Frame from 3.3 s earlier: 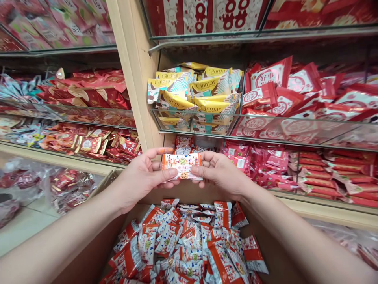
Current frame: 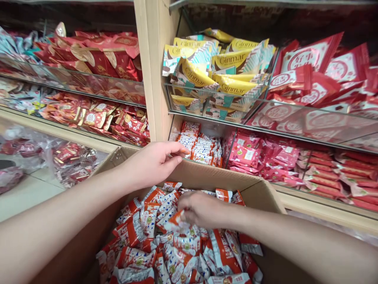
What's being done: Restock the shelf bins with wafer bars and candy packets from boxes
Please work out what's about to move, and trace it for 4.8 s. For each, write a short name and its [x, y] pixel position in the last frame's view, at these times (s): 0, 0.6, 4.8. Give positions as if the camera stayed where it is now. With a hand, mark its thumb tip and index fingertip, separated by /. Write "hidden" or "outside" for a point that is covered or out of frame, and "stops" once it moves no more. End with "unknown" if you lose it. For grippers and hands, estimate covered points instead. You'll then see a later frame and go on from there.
orange and white candy packet: [179, 221] [197, 167] hidden
left hand: [184, 158]/[191, 156] [200, 173]/[202, 156] [182, 160]/[184, 157]
right hand: [184, 219]/[184, 219] [207, 157]/[212, 161] unknown

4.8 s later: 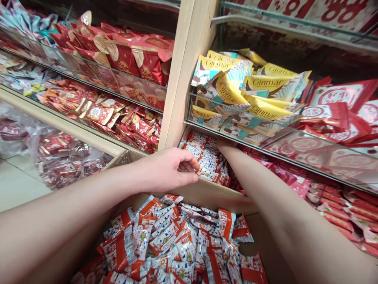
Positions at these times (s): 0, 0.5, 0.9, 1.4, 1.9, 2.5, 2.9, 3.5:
orange and white candy packet: hidden hidden hidden hidden [218, 211] [224, 199] [227, 219] [219, 199]
left hand: [200, 178]/[200, 174] [202, 172]/[203, 172] [206, 183]/[205, 183] [211, 219]/[210, 210] [229, 219]/[220, 217] [219, 207]/[221, 205] [223, 179]/[217, 179] [226, 200]/[217, 174]

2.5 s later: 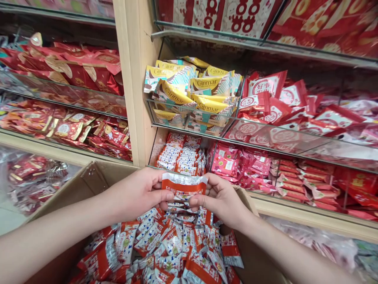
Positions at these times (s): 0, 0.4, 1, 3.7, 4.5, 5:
orange and white candy packet: [184, 189] [186, 205] [179, 190] hidden hidden hidden
left hand: [179, 197]/[183, 195] [176, 172]/[180, 174] [182, 189]/[178, 169] [154, 241]/[163, 221] [155, 243]/[164, 219] [157, 243]/[173, 213]
right hand: [191, 201]/[198, 191] [205, 198]/[201, 204] [191, 200]/[196, 181] [183, 144]/[184, 142] outside [162, 262]/[172, 263]

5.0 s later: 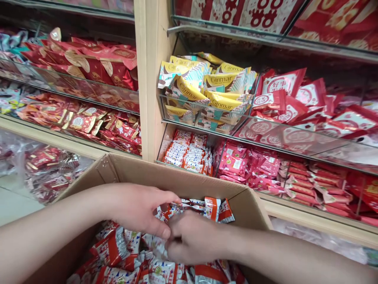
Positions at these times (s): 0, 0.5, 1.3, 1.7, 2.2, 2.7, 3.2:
orange and white candy packet: hidden [183, 181] [180, 189] [181, 189] [197, 165] [192, 174] [189, 187]
left hand: [169, 233]/[182, 206] [192, 187]/[192, 185] [193, 179]/[186, 152] [193, 172]/[184, 154] [197, 173]/[193, 171] [192, 175]/[187, 181] [190, 185]/[184, 194]
right hand: [171, 252]/[181, 253] [192, 185]/[196, 188] [198, 213]/[189, 213] [203, 214]/[191, 212] [215, 172]/[221, 174] [205, 176]/[208, 162] [200, 181]/[197, 177]

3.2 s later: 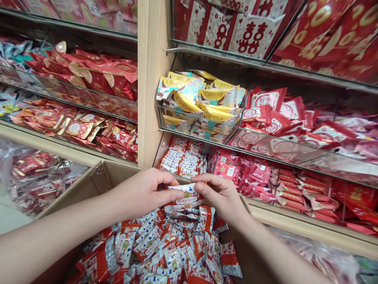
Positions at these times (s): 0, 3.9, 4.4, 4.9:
orange and white candy packet: hidden [155, 212] [171, 179] [174, 170]
left hand: [185, 193]/[179, 201] [157, 220]/[168, 202] [172, 168]/[179, 161] [172, 164]/[173, 150]
right hand: [194, 188]/[192, 184] [161, 214]/[158, 216] [174, 168]/[176, 164] [180, 160]/[183, 163]

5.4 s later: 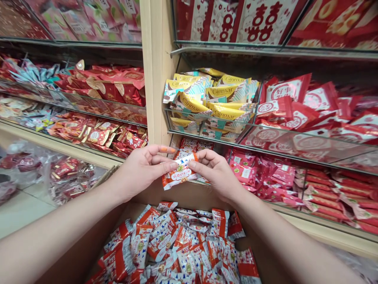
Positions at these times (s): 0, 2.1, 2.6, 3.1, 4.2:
left hand: [179, 162]/[176, 152] [186, 191]/[187, 191] [184, 196]/[187, 195] [181, 203]/[186, 199] [181, 200]/[186, 193]

